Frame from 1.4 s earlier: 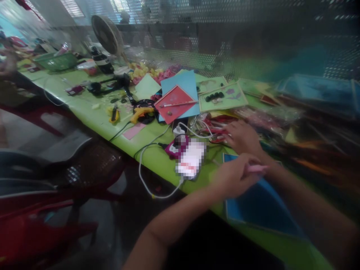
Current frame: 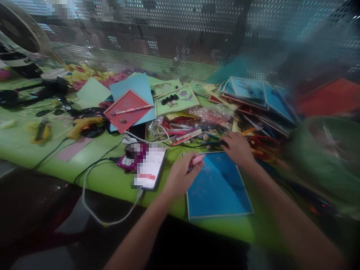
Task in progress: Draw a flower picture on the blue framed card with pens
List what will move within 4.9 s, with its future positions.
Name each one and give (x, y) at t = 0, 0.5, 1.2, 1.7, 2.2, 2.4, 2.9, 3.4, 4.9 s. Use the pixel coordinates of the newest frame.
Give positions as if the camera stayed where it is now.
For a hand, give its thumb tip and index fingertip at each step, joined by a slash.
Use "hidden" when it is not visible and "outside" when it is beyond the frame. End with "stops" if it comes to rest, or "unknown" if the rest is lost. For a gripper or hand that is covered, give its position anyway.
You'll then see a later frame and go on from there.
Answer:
pink pen: (197, 160) (197, 160) (185, 153) (206, 168) (203, 174) (202, 176) (199, 178) (188, 167) (191, 187)
teal pen: (214, 143) (214, 143) (210, 147) (220, 171) (214, 173) (205, 174) (199, 173) (215, 141) (235, 155)
left hand: (202, 162)/(201, 162) (201, 161)/(200, 162) (195, 155)/(191, 141) (207, 170)/(210, 169) (208, 173)/(207, 181) (207, 175)/(205, 184) (204, 177)/(202, 183) (194, 167)/(195, 157) (196, 181)/(194, 186)
right hand: (222, 143)/(219, 142) (220, 139)/(219, 139) (217, 148)/(217, 147) (224, 159)/(223, 160) (226, 156)/(225, 164) (223, 157)/(223, 165) (216, 163)/(217, 167) (218, 140)/(218, 139) (250, 142)/(241, 149)

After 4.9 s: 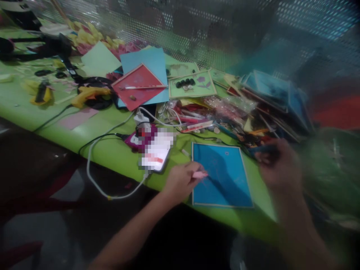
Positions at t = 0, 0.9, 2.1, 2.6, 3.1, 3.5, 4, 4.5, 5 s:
pink pen: (199, 175) (201, 198) (192, 177) (193, 180) (194, 176) (186, 168) (188, 169) (189, 168) (192, 169)
teal pen: (262, 149) (217, 146) (220, 163) (213, 170) (215, 168) (219, 151) (223, 128) (217, 130) (212, 133)
purple pen: hidden hidden hidden hidden hidden (195, 120) (195, 120) (195, 120) (214, 160)
left hand: (204, 170)/(201, 175) (207, 192)/(202, 190) (198, 173)/(200, 174) (202, 177)/(205, 171) (204, 170)/(207, 167) (196, 162)/(195, 153) (200, 164)/(199, 156) (199, 163)/(200, 155) (196, 163)/(196, 148)
right hand: (270, 140)/(256, 147) (209, 144)/(213, 147) (215, 162)/(220, 161) (214, 161)/(214, 169) (216, 160)/(216, 169) (225, 147)/(227, 152) (219, 128)/(217, 129) (205, 123)/(203, 121) (222, 160)/(219, 157)

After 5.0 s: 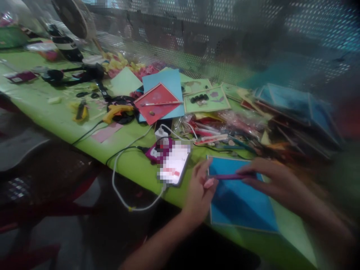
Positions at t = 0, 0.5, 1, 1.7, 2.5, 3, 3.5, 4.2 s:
pink pen: (209, 184) (222, 192) (213, 194) (225, 205) (224, 205) (223, 205) (213, 215) (212, 213)
purple pen: (233, 177) (248, 181) (281, 164) (235, 156) (238, 162) (233, 163) (235, 168) (237, 166)
left hand: (214, 178)/(212, 162) (227, 190)/(225, 197) (220, 190)/(219, 200) (226, 202)/(225, 201) (227, 202)/(224, 199) (225, 202)/(224, 201) (217, 209)/(216, 209) (216, 207)/(215, 208)
right hand: (242, 177)/(237, 173) (238, 175)/(236, 182) (254, 155)/(253, 159) (227, 153)/(231, 157) (232, 158)/(237, 161) (226, 163)/(230, 165) (224, 167)/(229, 171) (226, 164)/(232, 168)

